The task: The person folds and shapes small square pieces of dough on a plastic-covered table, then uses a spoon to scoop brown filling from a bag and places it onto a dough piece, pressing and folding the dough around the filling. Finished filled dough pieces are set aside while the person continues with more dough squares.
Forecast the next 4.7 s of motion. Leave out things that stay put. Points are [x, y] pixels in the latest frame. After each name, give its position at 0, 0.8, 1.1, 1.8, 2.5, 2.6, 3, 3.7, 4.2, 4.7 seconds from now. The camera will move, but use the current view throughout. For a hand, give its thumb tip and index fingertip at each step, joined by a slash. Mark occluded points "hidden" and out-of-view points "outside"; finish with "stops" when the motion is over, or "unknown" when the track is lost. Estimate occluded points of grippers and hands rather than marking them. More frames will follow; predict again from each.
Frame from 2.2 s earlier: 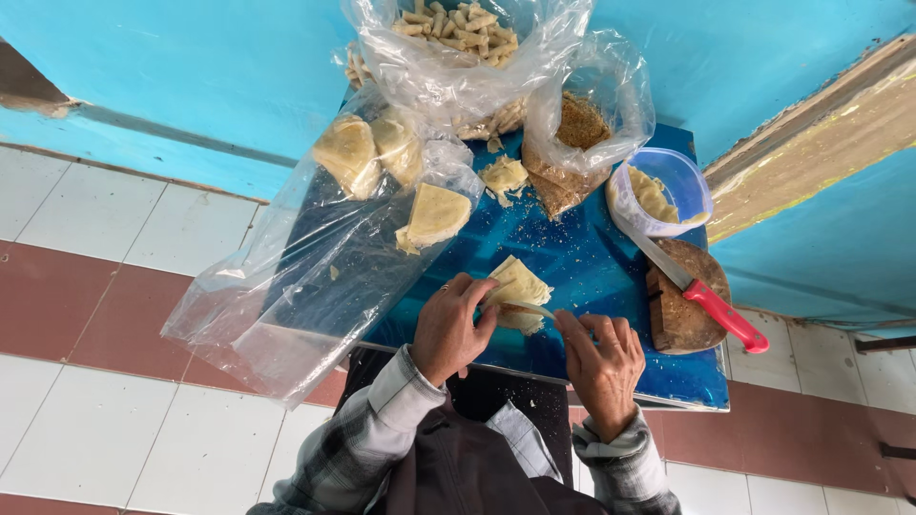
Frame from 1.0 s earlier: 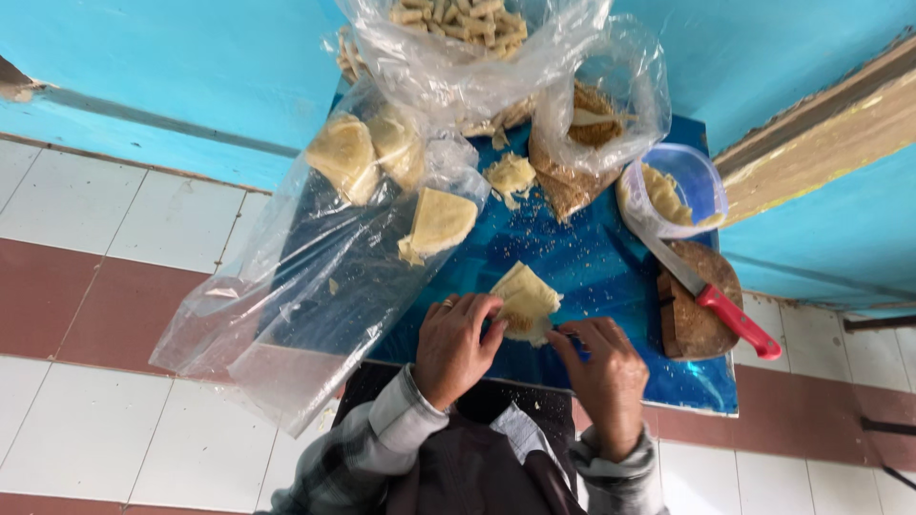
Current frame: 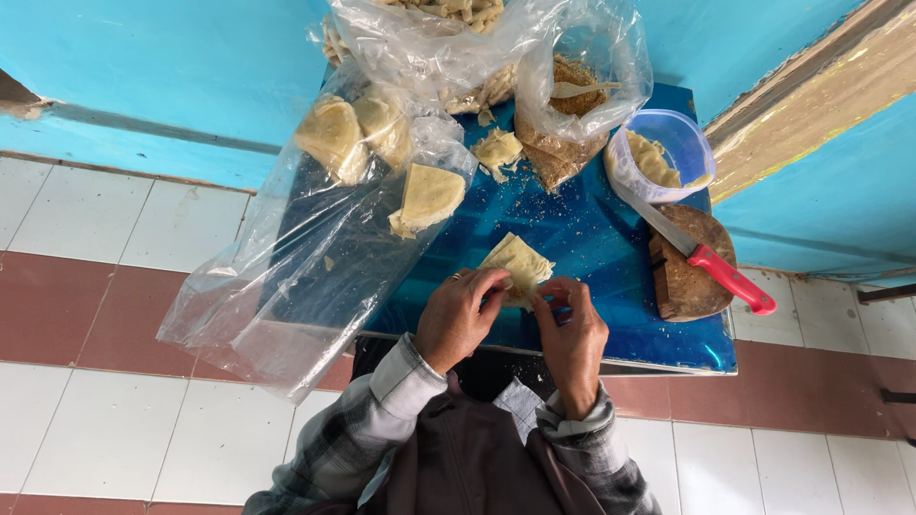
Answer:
left hand: [504, 295]/[506, 275] [502, 308]/[505, 302] [504, 302]/[498, 298] [504, 303]/[500, 302] [505, 316]/[502, 309] [515, 328]/[510, 315] [511, 313]/[501, 311] [505, 301]/[505, 292] [506, 304]/[498, 300] [505, 291]/[498, 294]
right hand: [534, 297]/[551, 285] [520, 313]/[521, 302] [521, 307]/[519, 297] [519, 311]/[525, 301] [520, 316]/[523, 308] [520, 313]/[524, 305] [521, 319]/[522, 306] [528, 313]/[522, 293] [517, 319]/[515, 295] [530, 286]/[521, 271]

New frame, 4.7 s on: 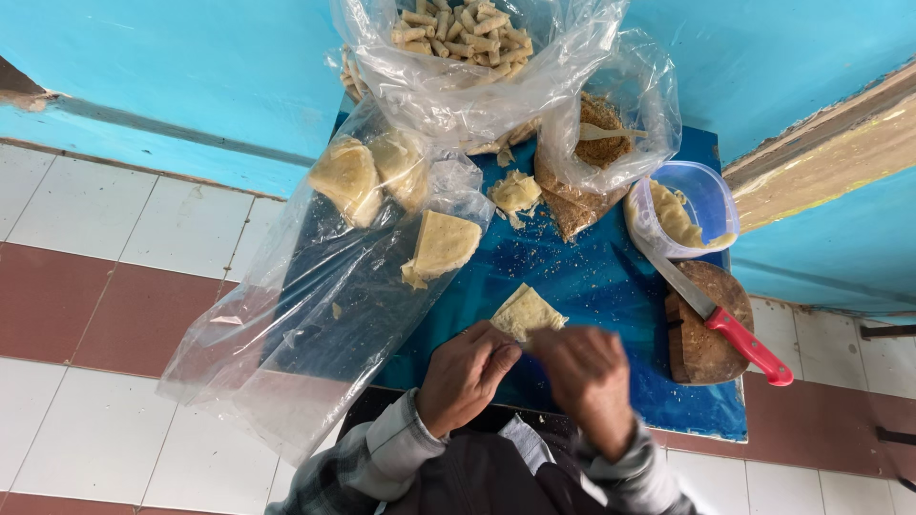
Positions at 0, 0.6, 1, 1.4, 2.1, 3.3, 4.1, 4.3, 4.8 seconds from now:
thin dough wrapper: hidden hidden [532, 318] [530, 343] [518, 336] [529, 354] stops
left hand: [517, 351]/[509, 352] [504, 315]/[503, 311] [524, 331]/[519, 325] [512, 352]/[505, 347] [515, 343]/[505, 344] [514, 386]/[512, 368] [513, 380]/[508, 368] [514, 379]/[509, 365] [512, 375]/[512, 350]
right hand: [542, 347]/[535, 331] [528, 258]/[525, 241] [551, 327]/[553, 315] [536, 326]/[539, 313] [601, 212]/[619, 205] [639, 238]/[659, 233] [642, 241]/[665, 239] [644, 240]/[672, 238] [556, 343]/[523, 320]

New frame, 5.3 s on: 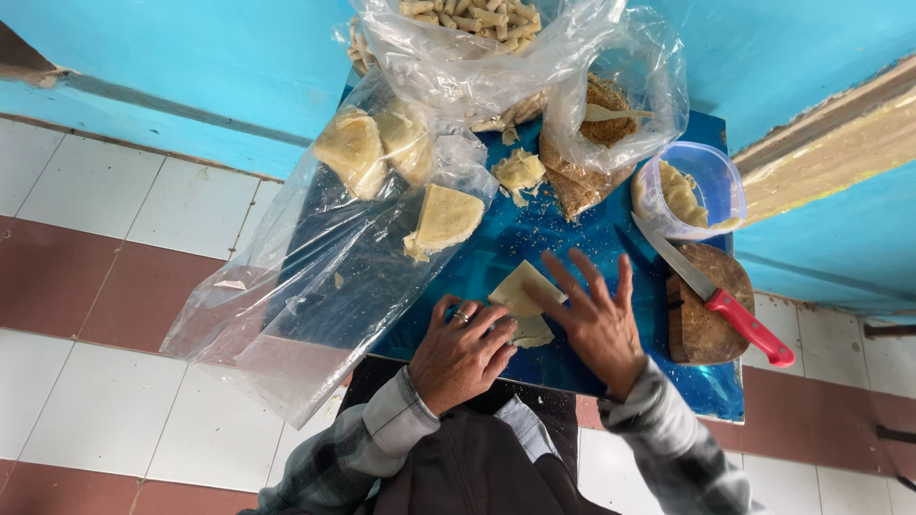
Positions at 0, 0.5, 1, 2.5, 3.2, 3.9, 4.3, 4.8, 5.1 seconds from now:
small pale plastic spoon: [610, 113] [610, 113] [610, 113] [610, 113] [610, 113] [610, 109] [621, 120] [584, 250] [540, 322]
left hand: [512, 351]/[511, 327] [511, 352]/[511, 329] [512, 351]/[511, 327] [512, 352]/[511, 329] [513, 354]/[510, 330] [512, 352]/[510, 329] [499, 331]/[498, 320] [494, 326]/[495, 308] [514, 346]/[511, 298]
right hand: [566, 307]/[525, 282] [591, 292]/[540, 265] [528, 283]/[532, 269] [642, 222]/[653, 204] [577, 281]/[534, 270] [620, 104]/[618, 111] [655, 123]/[643, 130] [622, 262]/[609, 267] [575, 333]/[571, 333]

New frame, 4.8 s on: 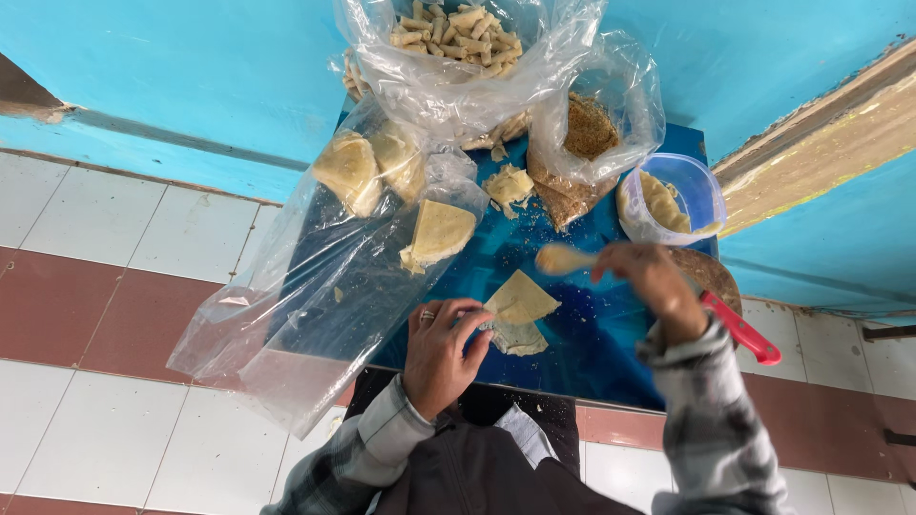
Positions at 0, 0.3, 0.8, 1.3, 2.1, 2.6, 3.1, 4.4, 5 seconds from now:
small pale plastic spoon: [574, 259] [535, 329] [535, 329] [537, 312] [577, 109] stops
left hand: [490, 333]/[489, 316] [510, 354]/[505, 306] [506, 340]/[505, 311] [485, 333]/[478, 328] [496, 331]/[489, 329] [503, 345]/[507, 325] [496, 351]/[506, 340] [510, 349]/[506, 341] [507, 348]/[505, 341]
right hand: [611, 269]/[599, 274] [569, 338]/[565, 339] [571, 351]/[573, 350] [583, 327]/[574, 323] [541, 350]/[552, 337] [538, 342]/[545, 337] [520, 360]/[527, 336] [520, 339]/[524, 332] [521, 350]/[520, 340]

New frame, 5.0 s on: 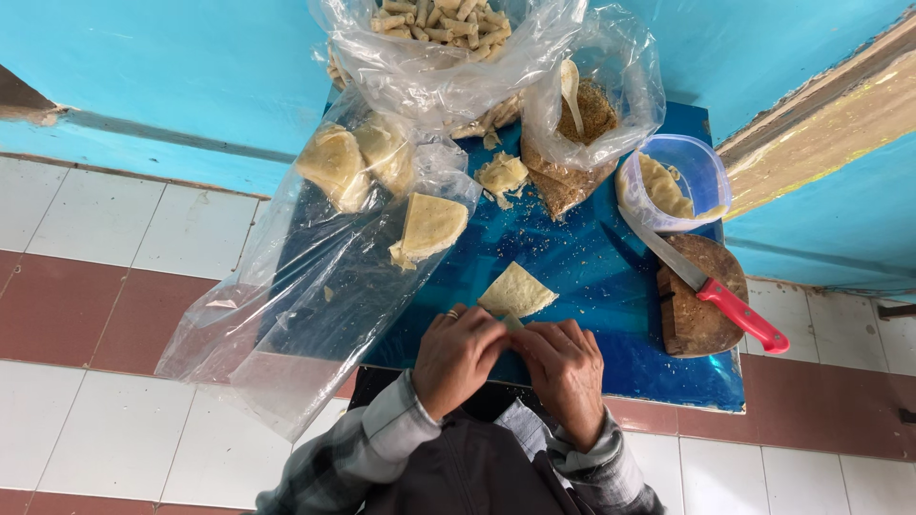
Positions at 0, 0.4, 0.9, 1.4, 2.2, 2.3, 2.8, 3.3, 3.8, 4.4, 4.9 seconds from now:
thin dough wrapper: [512, 329] [514, 337] [515, 336] [519, 330] [612, 108] outside hidden hidden hidden hidden hidden
thin dough wrapper: hidden hidden hidden hidden hidden hidden hidden [517, 291] [524, 292] [534, 287] [520, 312]
left hand: [504, 343]/[501, 336] [505, 349]/[501, 342] [509, 352]/[509, 339] [508, 333]/[513, 319] [480, 294]/[477, 284] [487, 305]/[480, 286] [497, 305]/[489, 301] [492, 298]/[484, 294] [495, 318]/[495, 304] [518, 284]/[528, 271] [497, 321]/[509, 320]
right hand: [518, 345]/[516, 335] [522, 346]/[523, 335] [529, 346]/[524, 331] [528, 341]/[529, 321] [618, 101]/[620, 86] [528, 26]/outside [552, 275]/[528, 262] [525, 316]/[525, 303] [541, 269]/[540, 265] [547, 276]/[540, 268] [540, 325]/[530, 314]

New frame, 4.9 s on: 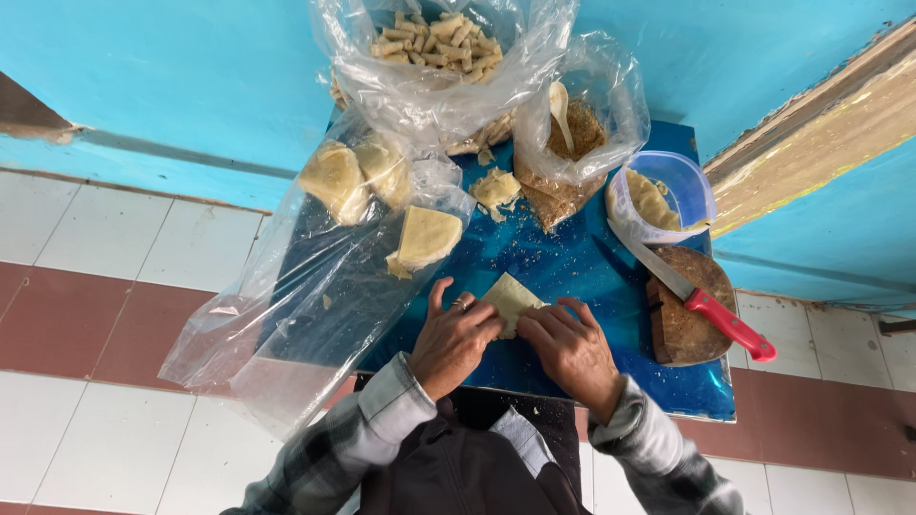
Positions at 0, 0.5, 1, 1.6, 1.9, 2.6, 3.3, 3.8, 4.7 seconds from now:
small pale plastic spoon: [560, 112] [560, 112] [560, 112] [560, 112] [560, 112] [560, 112] [582, 127] [585, 133] [581, 199]
left hand: [491, 330]/[501, 329] [486, 346]/[496, 333] [488, 345]/[494, 333] [485, 345]/[493, 332] [485, 345]/[492, 332] [484, 346]/[493, 333] [480, 344]/[493, 327] [478, 347]/[489, 330] [480, 329]/[465, 319]
right hand: [531, 333]/[521, 322] [621, 238]/[644, 221] [628, 234]/[654, 219] [551, 295]/[511, 282] [551, 295]/[509, 273] [587, 123]/[588, 115] [588, 103]/[588, 107] [602, 121]/[606, 117] [611, 199]/[605, 190]

